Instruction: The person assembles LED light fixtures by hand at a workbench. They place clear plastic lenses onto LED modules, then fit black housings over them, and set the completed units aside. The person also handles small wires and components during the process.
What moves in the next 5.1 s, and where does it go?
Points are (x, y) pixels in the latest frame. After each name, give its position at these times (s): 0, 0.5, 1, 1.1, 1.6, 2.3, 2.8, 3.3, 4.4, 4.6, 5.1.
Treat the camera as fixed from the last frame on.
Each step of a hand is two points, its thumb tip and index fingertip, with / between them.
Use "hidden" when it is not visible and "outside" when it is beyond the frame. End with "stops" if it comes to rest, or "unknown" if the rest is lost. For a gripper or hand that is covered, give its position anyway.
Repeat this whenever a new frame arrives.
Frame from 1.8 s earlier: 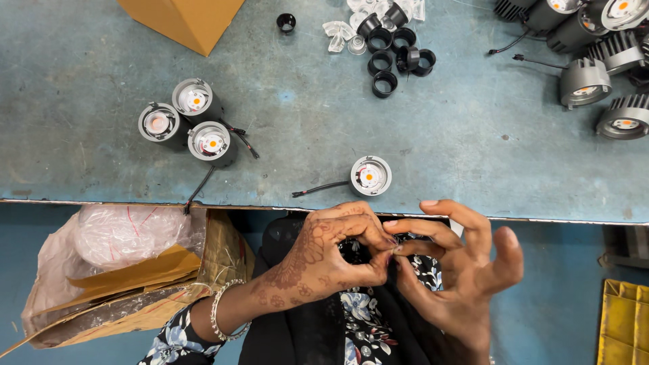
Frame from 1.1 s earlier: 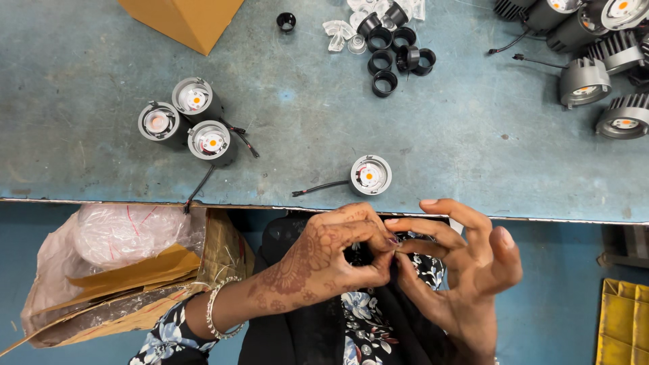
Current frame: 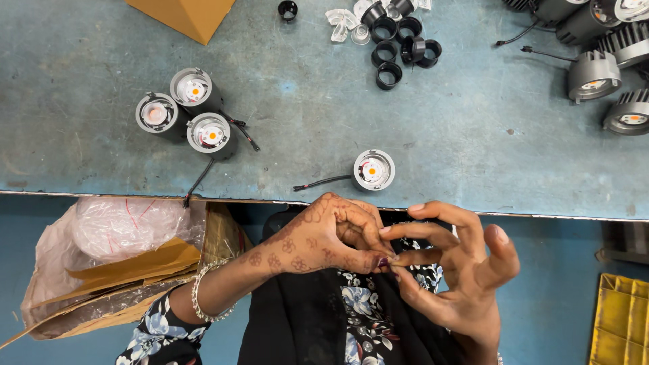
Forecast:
left hand: (379, 266)/(381, 259) (385, 262)/(386, 255) (403, 269)/(408, 251) (405, 269)/(410, 251) (394, 261)/(404, 243) (384, 255)/(389, 242) (387, 252)/(393, 242) (386, 256)/(391, 246) (382, 261)/(391, 253) (383, 264)/(388, 256) (382, 262)/(393, 258)
right hand: (394, 267)/(486, 223) (400, 265)/(502, 228) (429, 264)/(520, 188) (426, 261)/(514, 184) (408, 249)/(533, 199) (393, 249)/(470, 208) (399, 248)/(492, 197) (399, 255)/(494, 204) (397, 264)/(479, 213) (397, 266)/(477, 216) (400, 271)/(493, 212)

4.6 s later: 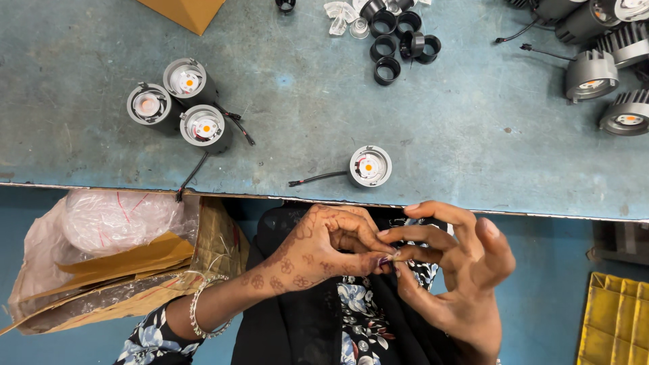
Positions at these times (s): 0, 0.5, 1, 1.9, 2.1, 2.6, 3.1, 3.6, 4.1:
left hand: (380, 262)/(385, 254) (379, 260)/(390, 257) (383, 275)/(390, 260) (371, 272)/(373, 261) (370, 271)/(370, 259) (374, 271)/(377, 264) (378, 270)/(371, 259) (380, 263)/(388, 251) (377, 265)/(381, 251)
right hand: (394, 265)/(475, 215) (398, 270)/(491, 211) (397, 269)/(482, 214) (383, 268)/(420, 215) (383, 264)/(437, 218) (387, 269)/(454, 219) (387, 269)/(464, 216) (399, 267)/(515, 211) (385, 254)/(493, 215)

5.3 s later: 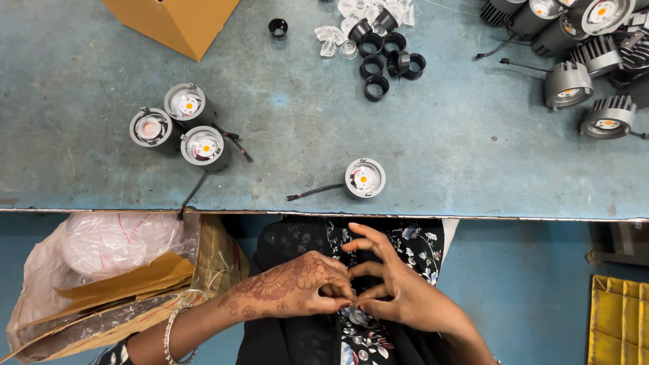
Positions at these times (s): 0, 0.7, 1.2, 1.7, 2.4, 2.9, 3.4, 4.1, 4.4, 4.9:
left hand: (345, 307)/(349, 302) (341, 317)/(339, 310) (342, 322)/(343, 312) (358, 271)/(361, 262) (365, 278)/(372, 266) (361, 284)/(368, 273) (358, 277)/(365, 267) (356, 292)/(354, 281) (359, 282)/(357, 276) (362, 277)/(364, 271)
right hand: (361, 308)/(352, 225) (359, 312)/(339, 233) (370, 307)/(344, 225) (380, 282)/(378, 191) (384, 279)/(432, 198) (381, 280)/(414, 204) (382, 278)/(420, 193) (369, 281)/(399, 205) (369, 276)/(409, 209) (378, 274)/(431, 218)

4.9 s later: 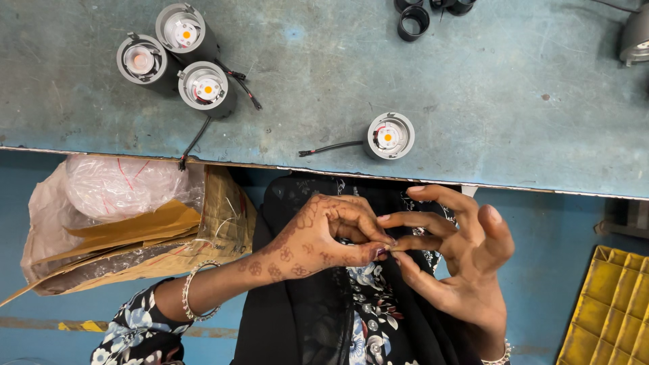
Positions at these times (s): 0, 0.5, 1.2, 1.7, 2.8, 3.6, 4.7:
left hand: (380, 253)/(382, 246) (379, 264)/(375, 251) (378, 264)/(386, 257) (379, 271)/(374, 261) (378, 270)/(391, 255) (380, 247)/(383, 242) (383, 174)/(371, 99)
right hand: (398, 251)/(483, 201) (395, 252)/(470, 203) (400, 263)/(483, 200) (396, 256)/(472, 209) (398, 263)/(485, 217) (393, 251)/(475, 225) (522, 50)/(506, 45)

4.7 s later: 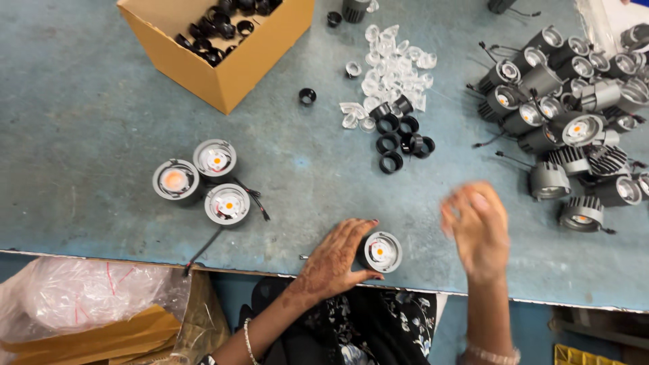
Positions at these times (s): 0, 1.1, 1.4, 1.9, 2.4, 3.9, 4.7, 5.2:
black holder with fitted clear lens: (352, 70) (385, 233) (408, 261) (433, 297) (423, 275) (379, 254) (379, 250) (386, 254)
left hand: (384, 281)/(374, 220) (381, 244)/(383, 222) (394, 269)/(400, 244) (408, 289)/(411, 279) (413, 288)/(402, 250) (391, 282)/(384, 230) (393, 281)/(386, 231) (387, 271)/(384, 227)
right hand: (479, 201)/(468, 197) (387, 250)/(392, 225) (410, 261)/(413, 243) (422, 291)/(427, 283) (417, 285)/(423, 256) (394, 266)/(390, 241) (392, 261)/(394, 240) (416, 254)/(416, 234)

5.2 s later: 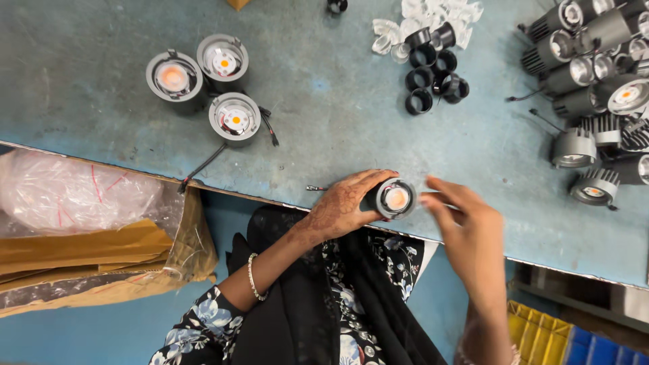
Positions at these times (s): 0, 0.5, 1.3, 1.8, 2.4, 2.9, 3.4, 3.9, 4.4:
grey LED light fixture with black wire: (392, 199) (407, 124) outside outside stops
black holder with fitted clear lens: (396, 199) (420, 126) outside outside outside outside outside hidden hidden
black plastic lens holder ring: (337, 5) (337, 5) (337, 5) (337, 5) outside (426, 102) (482, 216) (486, 235) (477, 247)
clear plastic lens: (382, 45) (382, 45) (382, 45) (382, 45) (379, 39) (418, 96) (453, 207) (456, 221) (448, 234)
left hand: (390, 218)/(395, 172) (397, 150)/(411, 92) outside (421, 5)/outside (335, 11)/outside (398, 121)/(402, 82) (447, 225)/(453, 189) (446, 237)/(457, 208) (452, 246)/(463, 224)
right hand: (426, 203)/(430, 182) (487, 181)/(482, 175) (471, 183)/(468, 178) (473, 184)/(469, 178) (383, 51)/(387, 24) (430, 114)/(428, 95) (460, 232)/(476, 194) (459, 243)/(482, 219) (451, 258)/(462, 229)

